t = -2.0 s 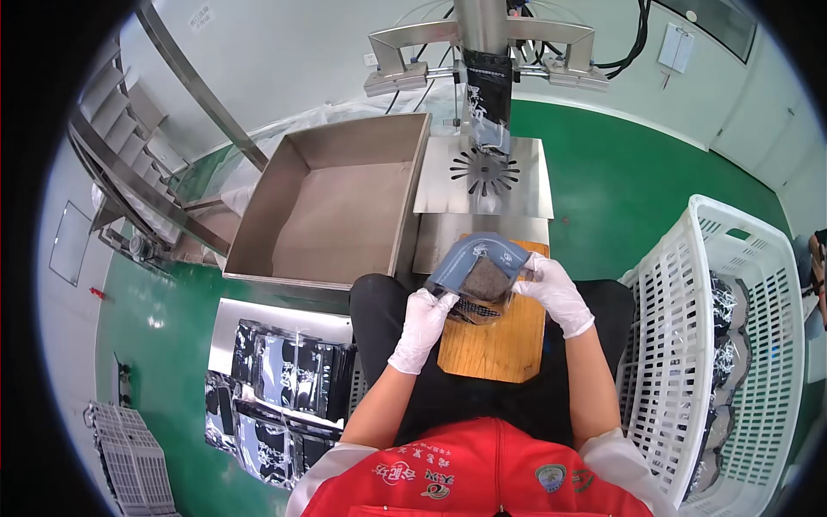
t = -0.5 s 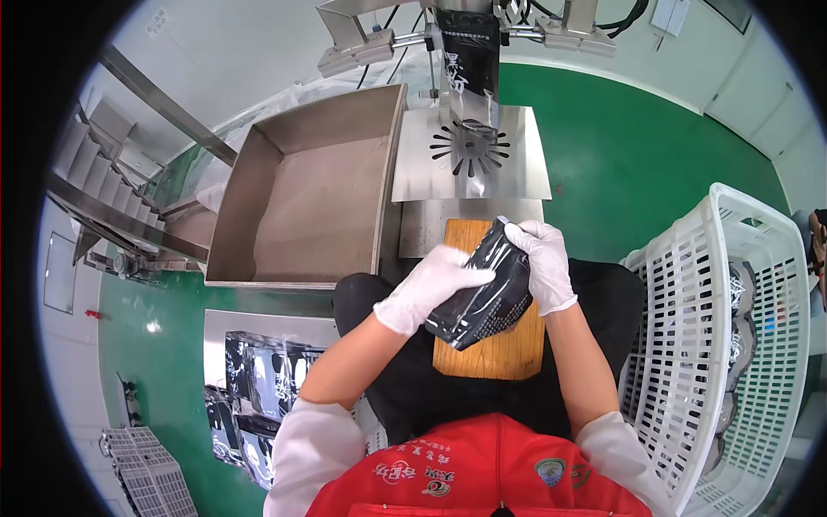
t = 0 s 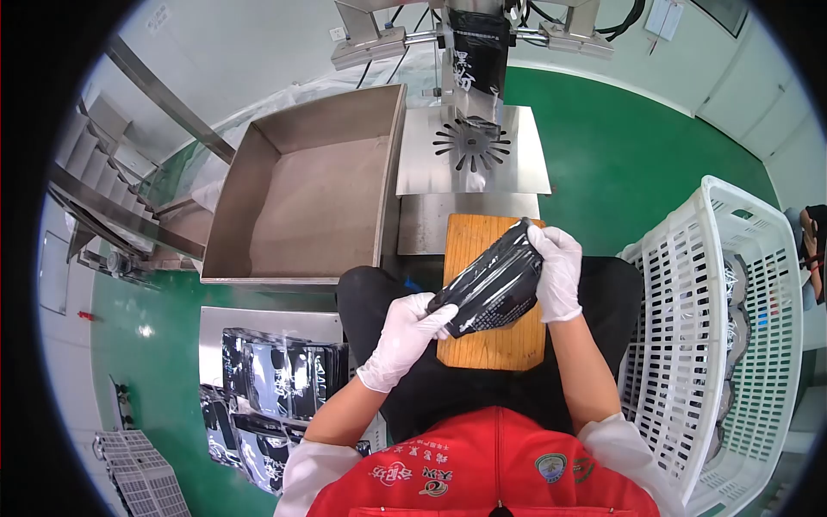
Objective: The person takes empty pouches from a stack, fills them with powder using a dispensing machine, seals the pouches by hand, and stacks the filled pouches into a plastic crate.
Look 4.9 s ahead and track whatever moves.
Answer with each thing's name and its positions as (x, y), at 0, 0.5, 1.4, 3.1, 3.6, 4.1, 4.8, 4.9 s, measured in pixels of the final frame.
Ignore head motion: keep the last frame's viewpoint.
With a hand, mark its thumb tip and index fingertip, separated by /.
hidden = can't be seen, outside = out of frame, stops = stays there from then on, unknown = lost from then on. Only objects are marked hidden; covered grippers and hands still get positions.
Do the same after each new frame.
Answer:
black printed pouch: (490, 284) (502, 324) (511, 311) (693, 446) hidden hidden hidden hidden
black printed pouch: (280, 375) (280, 375) (280, 375) (280, 375) (280, 375) (279, 385) (272, 351) (296, 328)
left hand: (455, 306)/(456, 314) (472, 274)/(475, 276) (477, 258)/(481, 263) (431, 293)/(425, 317) (361, 313)/(370, 322) (323, 381)/(315, 383) (343, 344)/(337, 317) (381, 321)/(387, 314)
right hand: (532, 232)/(532, 242) (470, 297)/(491, 284) (557, 340)/(563, 348) (704, 420)/(704, 408) (722, 373)/(745, 369) (782, 202)/(764, 154) (351, 341)/(320, 306) (389, 325)/(367, 277)

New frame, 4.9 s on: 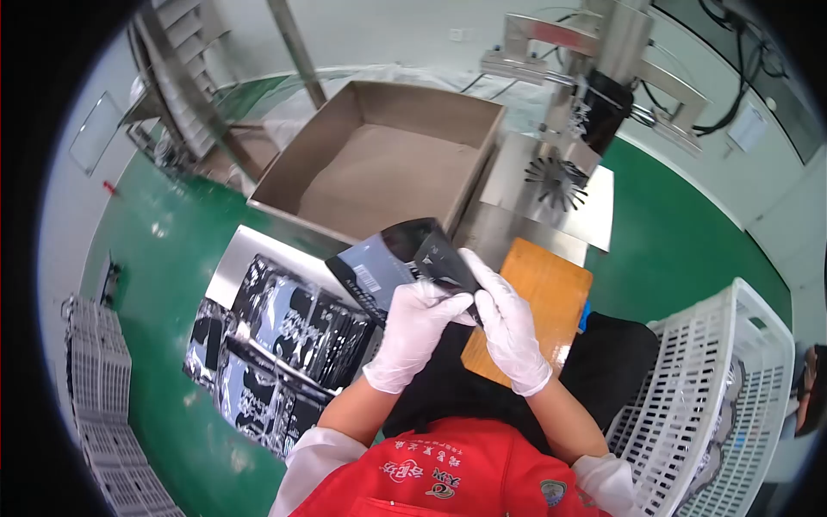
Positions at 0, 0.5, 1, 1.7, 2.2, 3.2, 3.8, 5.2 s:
black printed pouch: (594, 121) (594, 121) (594, 121) (594, 121) (594, 121) (594, 121) (594, 121) (556, 268)
black printed pouch: (403, 268) (502, 269) (512, 255) (589, 316) (621, 323) (568, 278) (636, 288) (604, 380)
left hand: (468, 294)/(475, 291) (554, 296)/(550, 300) (542, 284)/(529, 292) (585, 424)/(583, 418) (594, 313)/(589, 309) (490, 205)/(498, 222) (547, 262)/(535, 277) (546, 287)/(530, 260)
right hand: (475, 300)/(472, 253) (559, 308)/(551, 290) (577, 266)/(587, 247) (545, 271)/(550, 253) (603, 294)/(599, 250) (630, 358)/(616, 334) (698, 326)/(689, 328) (552, 305)/(566, 312)

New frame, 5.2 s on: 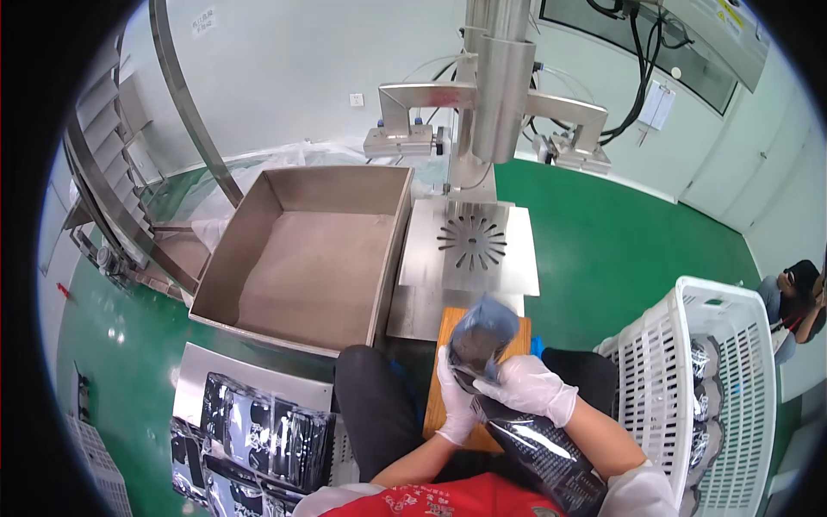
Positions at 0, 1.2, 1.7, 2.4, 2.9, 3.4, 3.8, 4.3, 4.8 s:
black printed pouch: (545, 452) (499, 199) (495, 169) (495, 175) stops
left hand: (479, 360)/(458, 335) (482, 166)/(478, 157) (443, 207)/(434, 185) (526, 234)/(522, 228) (440, 260)/(437, 258) (327, 263)/(321, 255) (462, 390)/(427, 341) (454, 343)/(459, 336) (427, 313)/(435, 314)
right hand: (484, 384)/(502, 383) (541, 154)/(550, 121) (508, 184)/(508, 193) (510, 188)/(508, 193) (532, 227)/(528, 222) (542, 281)/(534, 265) (479, 323)/(465, 308) (535, 376)/(520, 330) (518, 312)/(511, 308)

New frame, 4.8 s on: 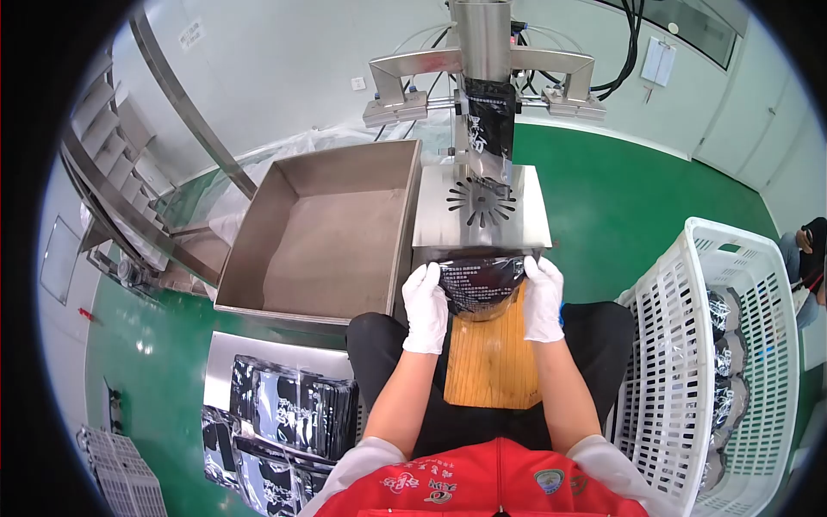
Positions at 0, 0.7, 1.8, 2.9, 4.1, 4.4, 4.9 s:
black printed pouch: (482, 282) (469, 267) (483, 262) (488, 273) (766, 226) (786, 358) (705, 437)
left hand: (436, 264)/(444, 264) (503, 228)/(497, 238) (444, 252)/(451, 249) (452, 249)/(445, 255) (434, 184)/(422, 201) (497, 281)/(490, 297) (493, 320)/(490, 332)
right hand: (525, 257)/(518, 253) (515, 229)/(508, 239) (532, 232)/(529, 239) (529, 273)/(545, 271) unknown

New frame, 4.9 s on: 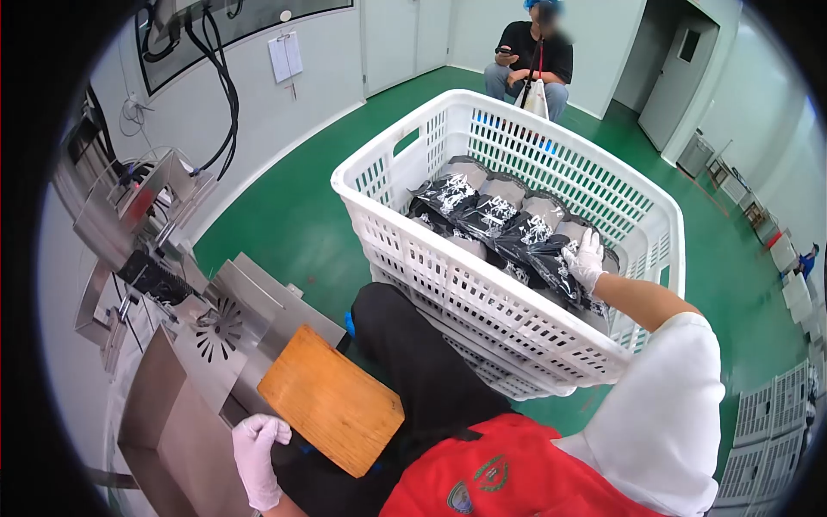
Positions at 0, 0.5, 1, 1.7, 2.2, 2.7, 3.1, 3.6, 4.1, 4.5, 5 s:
black printed pouch: outside outside outside outside (228, 439) (222, 441) (231, 439) (288, 385) (265, 401) (271, 434) (232, 447)
left hand: (275, 423)/(285, 431) outside outside (244, 499)/(250, 494) (255, 411)/(262, 412) (252, 408)/(255, 414) (282, 415)/(283, 413) (388, 418)/(380, 416) (293, 442)/(287, 442) (228, 419)/(237, 417) (191, 429)/(204, 427)
right hand: (565, 252)/(592, 229) (525, 229)/(524, 209) (262, 394)/(196, 364) (257, 505)/(217, 488) (261, 410)/(248, 403) (252, 383)/(230, 371) (288, 383)/(278, 382) (372, 365)/(356, 348) (246, 408)/(225, 385) (301, 458)/(247, 412) (274, 460)/(237, 423)

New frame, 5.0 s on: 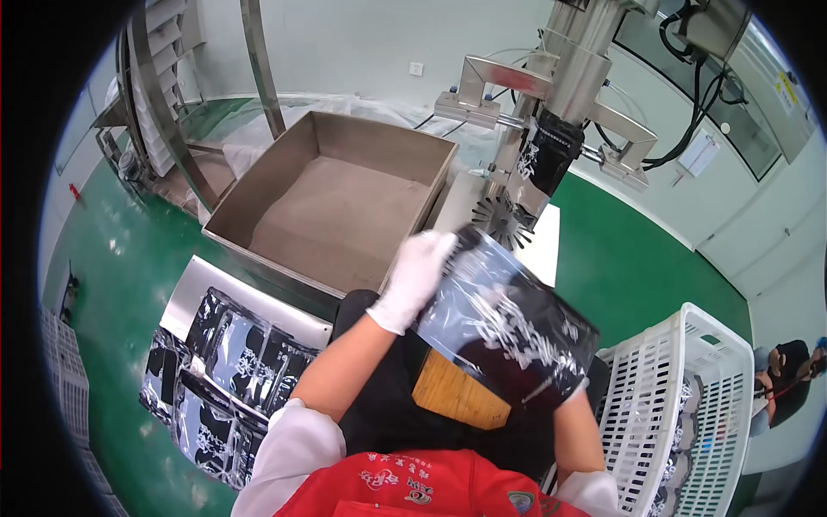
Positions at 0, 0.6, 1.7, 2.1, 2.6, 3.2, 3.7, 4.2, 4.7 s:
black printed pouch: (543, 164) (543, 164) (532, 172) (509, 296) (505, 312) stops
black printed pouch: (507, 321) (498, 312) (542, 271) (543, 420) (597, 349) (565, 226) (551, 179) (546, 151) (555, 161)
left hand: (454, 238)/(454, 249) (440, 264)/(449, 273) (504, 191)/(522, 196) (511, 333)/(471, 285) (460, 296)/(465, 263) (540, 182)/(539, 187) (539, 144)/(537, 140) (473, 147)/(474, 152) (466, 298)/(459, 284)
right hand: (499, 364)/(514, 311) (547, 355)/(549, 342) (532, 178)/(535, 189) (503, 333)/(522, 339) (601, 269)/(599, 254) (602, 153)/(594, 143) (556, 183)/(571, 173) (545, 173)/(547, 179) (521, 275)/(509, 255)

